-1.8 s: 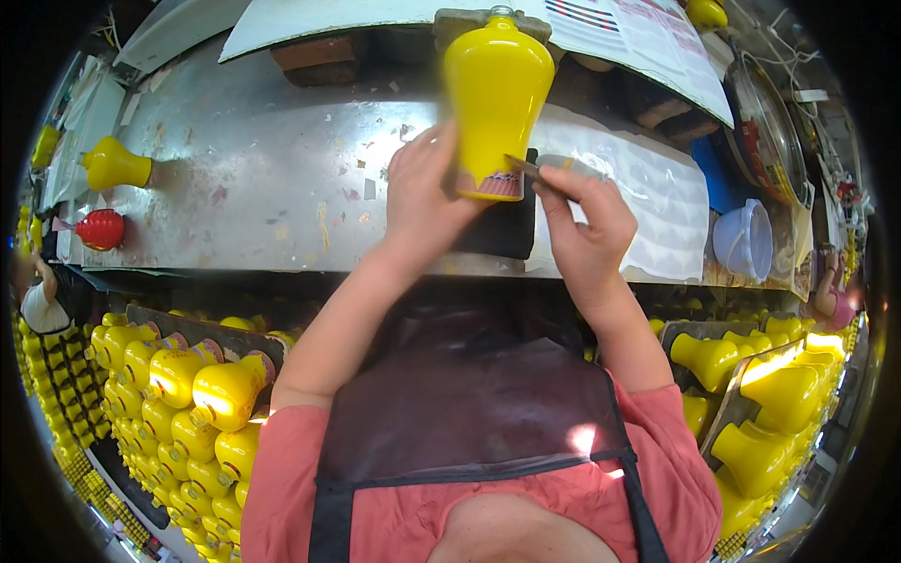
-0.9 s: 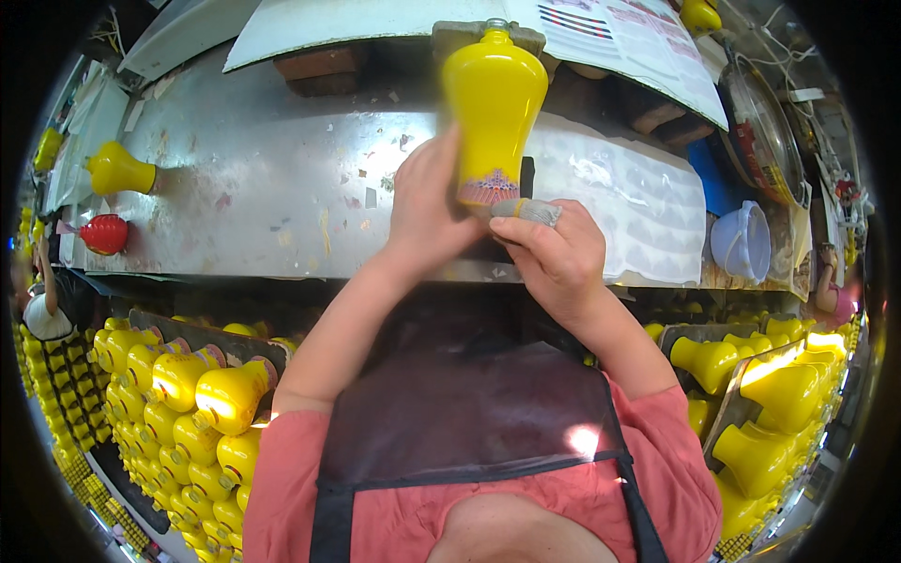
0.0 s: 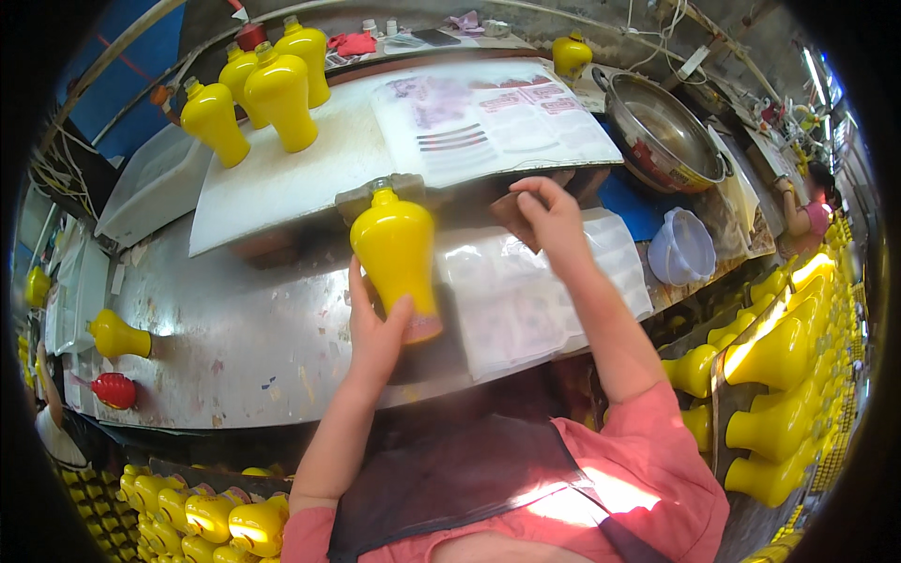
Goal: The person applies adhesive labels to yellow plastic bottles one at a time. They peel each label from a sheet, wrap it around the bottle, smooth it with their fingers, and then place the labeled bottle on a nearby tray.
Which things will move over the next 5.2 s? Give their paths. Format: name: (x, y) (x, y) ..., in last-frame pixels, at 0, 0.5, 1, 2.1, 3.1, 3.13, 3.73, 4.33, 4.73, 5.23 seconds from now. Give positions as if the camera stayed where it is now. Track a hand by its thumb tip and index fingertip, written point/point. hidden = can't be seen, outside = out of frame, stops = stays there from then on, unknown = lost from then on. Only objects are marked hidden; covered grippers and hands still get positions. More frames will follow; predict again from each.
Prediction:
dark brown flat scraper: (515, 218) (554, 143) (598, 214) (565, 327) (518, 316) (520, 316) (457, 273) (449, 288) (476, 300) (477, 324)
clear decal with red calligraphy: (558, 106) (547, 94) (575, 132) (475, 298) (412, 294) (411, 295) (388, 251) (385, 254) (388, 255) (394, 259)
left hand: (404, 301)/(357, 259) (405, 315)/(355, 270) (399, 316)/(352, 270) (468, 282)/(466, 257) (396, 259)/(358, 230) (396, 259)/(357, 230) (421, 282)/(354, 237) (424, 289)/(351, 242) (405, 289)/(345, 244) (382, 284)/(349, 245)
right hand: (520, 198)/(510, 190) (553, 112)/(555, 112) (595, 167)/(586, 158) (505, 258)/(481, 275) (471, 262)/(470, 257) (467, 260)/(467, 256) (411, 226)/(414, 222) (413, 244)/(389, 214) (425, 251)/(428, 199) (436, 276)/(441, 226)

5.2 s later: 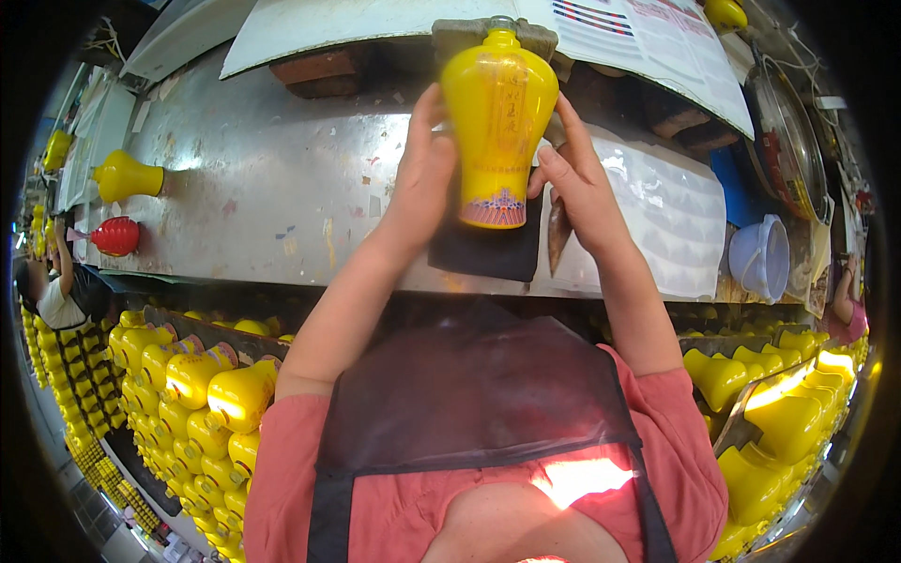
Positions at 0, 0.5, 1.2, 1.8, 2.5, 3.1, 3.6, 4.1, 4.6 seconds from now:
dark brown flat scraper: (559, 229) (538, 234) (552, 234) (541, 231) (538, 236) (535, 235) (555, 227) (538, 182) (548, 177)
left hand: (464, 143)/(431, 86) (485, 150)/(437, 90) (468, 150)/(435, 90) (468, 145)/(434, 87) (490, 166)/(437, 83) (485, 148)/(436, 86) (469, 142)/(424, 77) (507, 147)/(494, 69) (510, 151)/(489, 65)
right hand: (534, 156)/(551, 101) (514, 155)/(548, 99) (527, 160)/(546, 101) (519, 152)/(545, 96) (519, 152)/(546, 96) (516, 150)/(549, 93) (529, 140)/(551, 92) (506, 98)/(532, 58) (508, 87)/(534, 66)

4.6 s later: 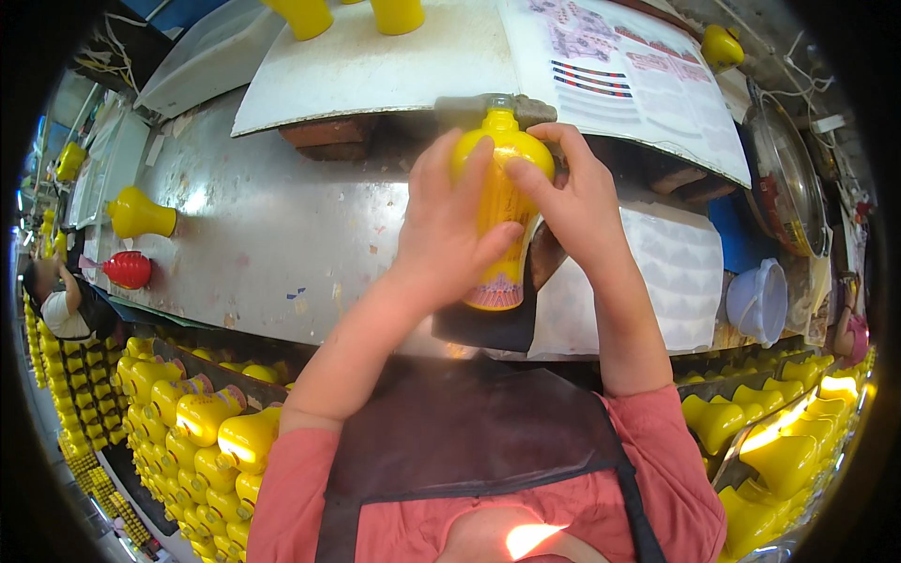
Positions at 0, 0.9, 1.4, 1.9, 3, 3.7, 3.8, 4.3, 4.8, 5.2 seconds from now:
dark brown flat scraper: (545, 253) (551, 253) (567, 274) (548, 304) (539, 245) (507, 242) (478, 268) (511, 241) (541, 251) (543, 252)
clear decal with red calligraphy: (503, 197) (506, 196) (505, 196) (503, 190) (509, 192) (515, 190) (520, 189) (514, 185) (513, 197) (513, 196)
left hand: (509, 227)/(489, 144) (510, 231)/(477, 140) (492, 225)/(441, 137) (476, 227)/(432, 159) (458, 227)/(441, 170) (457, 228)/(456, 178) (447, 224)/(457, 178) (481, 190)/(452, 132) (479, 146)/(485, 124) (474, 145)/(481, 124)
right hand: (508, 167)/(534, 138) (527, 171)/(521, 136) (542, 190)/(548, 136) (523, 242)/(556, 161) (529, 263)/(533, 239) (518, 279)/(502, 268) (503, 296)/(475, 281) (523, 243)/(514, 227) (519, 191)/(522, 143) (518, 192)/(521, 142)

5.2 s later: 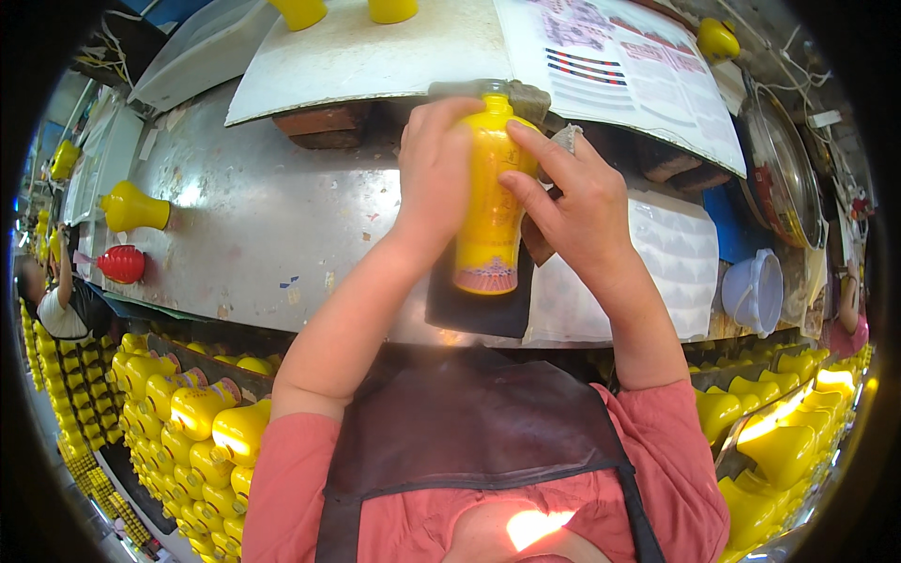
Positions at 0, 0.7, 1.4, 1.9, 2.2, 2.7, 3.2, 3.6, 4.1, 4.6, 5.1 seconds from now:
dark brown flat scraper: (538, 236) (540, 238) (539, 238) (541, 240) (542, 240) (541, 239) (548, 239) (546, 143) (535, 93) (532, 135) (538, 115)
left hand: (467, 130)/(475, 109) (477, 131)/(477, 112) (474, 116)/(477, 107) (480, 139)/(479, 113) (485, 135)/(473, 109) (478, 117)/(477, 115) (471, 119)/(475, 108) (467, 139)/(471, 113) (507, 141)/(480, 99) (459, 111)/(484, 110) (506, 152)/(487, 108)
right hand: (512, 177)/(515, 126) (513, 179)/(517, 127) (511, 181)/(520, 129) (510, 182)/(519, 125) (512, 181)/(520, 124) (512, 186)/(521, 133) (528, 177)/(538, 124) (554, 137)/(554, 102) (536, 87)/(533, 59) (538, 126)/(537, 89) (546, 107)/(555, 82)

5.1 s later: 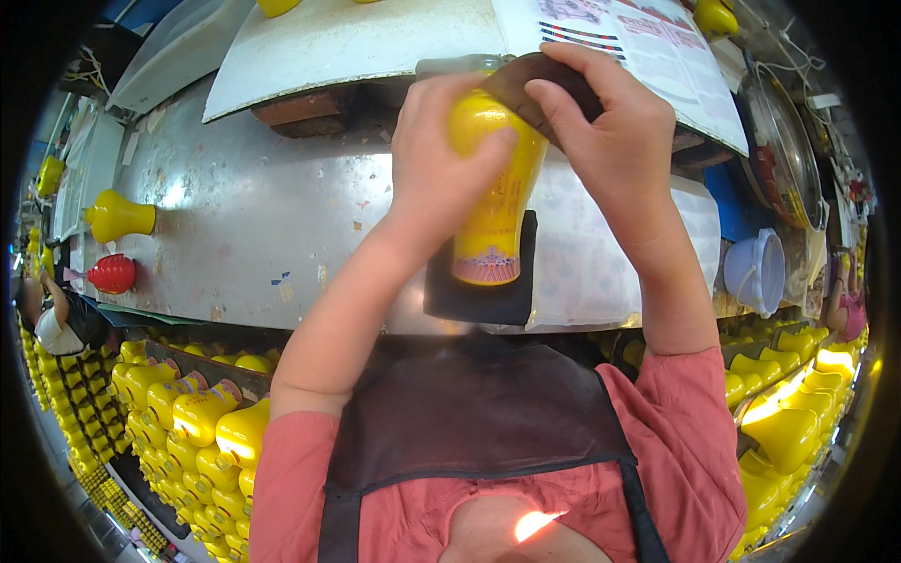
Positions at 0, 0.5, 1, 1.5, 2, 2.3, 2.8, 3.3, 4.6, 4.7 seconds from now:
dark brown flat scraper: (536, 91) (557, 112) (535, 107) (554, 81) (521, 113) (500, 192) (488, 254) (544, 215) (508, 92) (507, 76)
clear decal with red calligraphy: (514, 172) (490, 167) (496, 170) (512, 171) (498, 161) (492, 155) (473, 160) (502, 157) (515, 159) (517, 157)
left hand: (502, 132)/(479, 85) (466, 92)/(481, 87) (476, 120)/(481, 85) (519, 131)/(485, 85) (467, 82)/(478, 78) (484, 91)/(478, 80) (429, 91)/(455, 85) (473, 114)/(456, 87) (502, 164)/(444, 93) (509, 168)/(442, 93)
right hand: (546, 83)/(554, 56) (566, 92)/(569, 64) (550, 98)/(557, 78) (559, 78)/(558, 53) (545, 140)/(533, 121) (519, 239)/(505, 228) (530, 250)/(523, 247) (540, 227)/(554, 209) (524, 85)/(514, 58) (520, 70)/(509, 42)

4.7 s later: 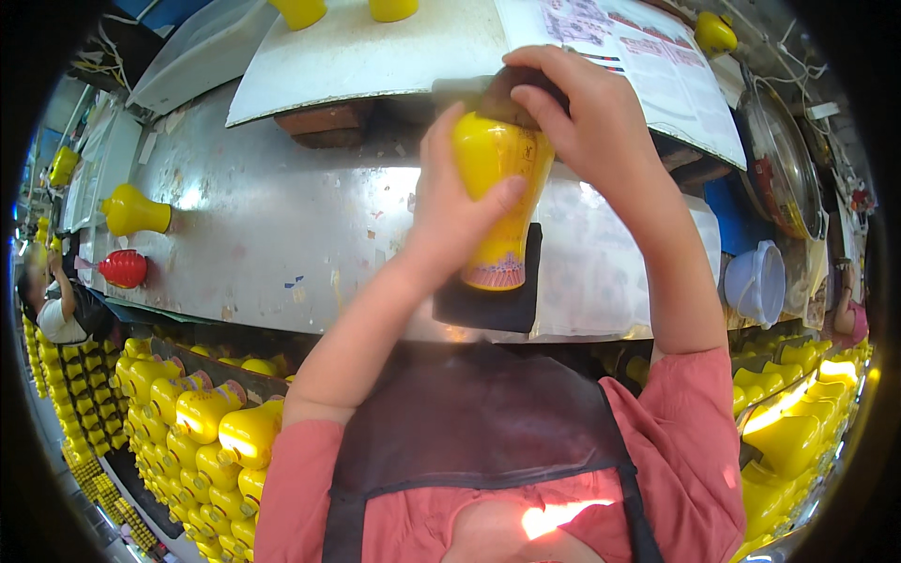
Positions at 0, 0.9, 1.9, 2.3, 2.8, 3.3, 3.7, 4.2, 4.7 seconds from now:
yellow vase-shaped bottle with patterned base: (500, 189) (497, 181) (485, 183) (472, 174) (481, 177) (483, 189) (487, 194) (497, 193) (497, 188)
dark brown flat scraper: (515, 96) (479, 258) (563, 169) (497, 243) (573, 192) (624, 135) (580, 75) (586, 72) (597, 60)
clear decal with red calligraphy: (524, 172) (491, 176) (470, 173) (464, 166) hidden hidden hidden hidden hidden
clear decal with purple pattern: (574, 28) (574, 28) (574, 28) (574, 28) (574, 28) (574, 28) (561, 26) (562, 31) (555, 26)
left hand: (516, 182)/(455, 110) (453, 113)/(473, 110) (502, 243)/(437, 153) (494, 268)/(466, 178) (487, 263)/(457, 186) (476, 216)/(426, 149) (476, 225)/(426, 155) (488, 225)/(438, 156) (476, 193)/(436, 125)
right hand: (527, 90)/(517, 64) (506, 283)/(479, 281) (564, 173)/(589, 151) (506, 264)/(509, 265) (586, 181)/(585, 161) (617, 77)/(614, 74) (559, 38)/(573, 40) (566, 44)/(571, 43) (579, 29)/(578, 30)

